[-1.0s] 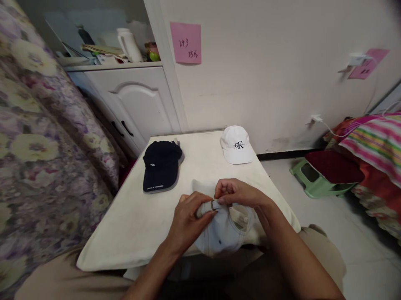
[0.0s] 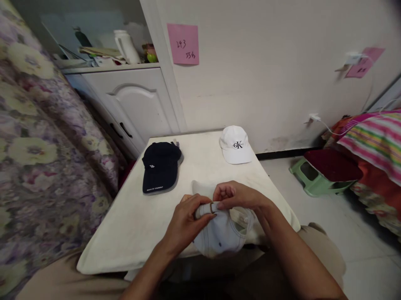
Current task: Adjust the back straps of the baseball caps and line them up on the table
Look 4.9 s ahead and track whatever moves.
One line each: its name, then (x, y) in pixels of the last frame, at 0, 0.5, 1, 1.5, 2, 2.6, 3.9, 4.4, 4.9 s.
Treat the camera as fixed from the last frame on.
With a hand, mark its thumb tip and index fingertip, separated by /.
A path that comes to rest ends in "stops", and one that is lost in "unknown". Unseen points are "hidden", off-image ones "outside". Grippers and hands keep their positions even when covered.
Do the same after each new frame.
light blue baseball cap: (221, 228) (221, 230) (216, 230) (218, 229) (212, 229) (226, 238) (217, 202) (211, 197) (209, 195)
left hand: (214, 213)/(212, 206) (214, 215)/(214, 200) (210, 210)/(208, 211) (219, 210)/(218, 216) (210, 207)/(204, 212) (194, 193)/(200, 195) (190, 174)/(201, 176) (190, 171)/(200, 167) (191, 174)/(204, 175)
right hand: (218, 210)/(216, 203) (214, 213)/(217, 212) (219, 212)/(221, 211) (220, 211)/(223, 210) (235, 212)/(233, 210) (269, 188)/(251, 178) (243, 168)/(233, 157) (228, 167)/(220, 164) (231, 171)/(216, 172)

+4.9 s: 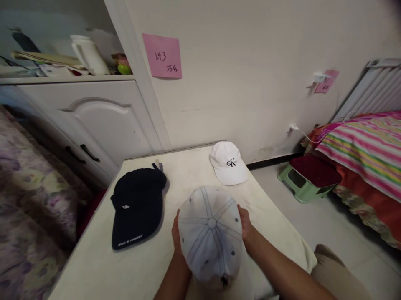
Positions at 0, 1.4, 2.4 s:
light blue baseball cap: (212, 242) (211, 236) (217, 253)
right hand: (236, 205)/(216, 205) (235, 193)/(217, 196) (240, 216)/(222, 219)

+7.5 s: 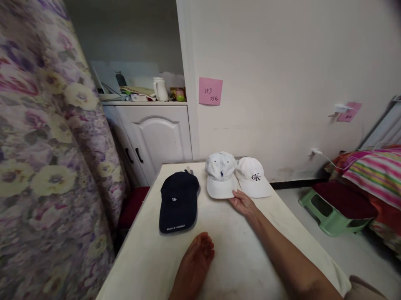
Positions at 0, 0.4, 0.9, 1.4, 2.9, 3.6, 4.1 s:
right hand: (232, 192)/(231, 182) (228, 185)/(227, 179) (232, 191)/(235, 185) (230, 199)/(234, 190) (230, 205)/(230, 200) (225, 211)/(225, 205) (223, 209)/(223, 203)

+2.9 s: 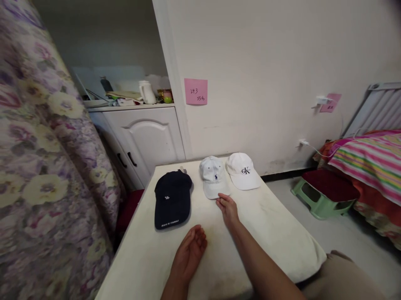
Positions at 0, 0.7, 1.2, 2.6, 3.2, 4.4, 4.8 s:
left hand: (198, 232)/(198, 227) (197, 233)/(198, 228) (197, 233)/(198, 228) (198, 233)/(199, 228) (192, 238)/(194, 230) (174, 244)/(172, 230) (168, 231)/(167, 224)
right hand: (220, 200)/(220, 196) (215, 205)/(216, 200) (214, 204)/(214, 199) (219, 194)/(220, 196) (213, 206)/(215, 205) stops

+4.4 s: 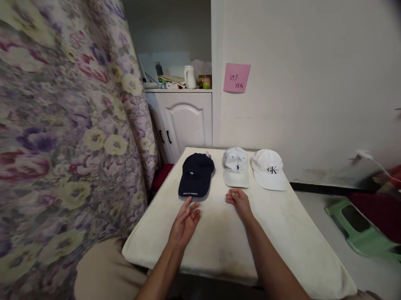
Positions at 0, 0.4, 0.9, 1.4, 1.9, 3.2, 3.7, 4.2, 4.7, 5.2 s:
dark navy baseball cap: (197, 174) (196, 171) (196, 168) (209, 170) (239, 193) (268, 230) (272, 222) (272, 262) (264, 265) (260, 240)
left hand: (191, 209)/(191, 198) (188, 198)/(188, 192) (187, 177)/(188, 170) (205, 194)/(203, 181) (231, 220)/(228, 200) (237, 210)/(244, 201) (236, 194)/(235, 189) (241, 244)/(237, 244) (243, 241)/(241, 244) (245, 223)/(243, 227)
right hand: (230, 192)/(231, 192) (230, 192)/(231, 191) (229, 191)/(230, 191) (239, 186)/(231, 184) (265, 186)/(255, 184) (320, 225)/(293, 219) (325, 221)/(310, 213) (324, 277)/(311, 269) (280, 224)/(280, 227) (270, 204)/(267, 201)

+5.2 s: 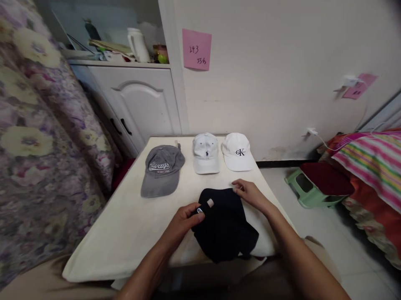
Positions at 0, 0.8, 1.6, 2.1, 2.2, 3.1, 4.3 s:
left hand: (206, 215)/(205, 219) (203, 205)/(204, 209) (210, 205)/(207, 206) (214, 212)/(213, 211) (215, 214)/(214, 211) (207, 212)/(209, 214) (209, 212)/(211, 212)
right hand: (234, 189)/(233, 186) (234, 230)/(234, 224) (231, 187)/(224, 193) (240, 184)/(230, 187) (239, 184)/(230, 188) (221, 206)/(223, 211) (222, 206)/(224, 212)

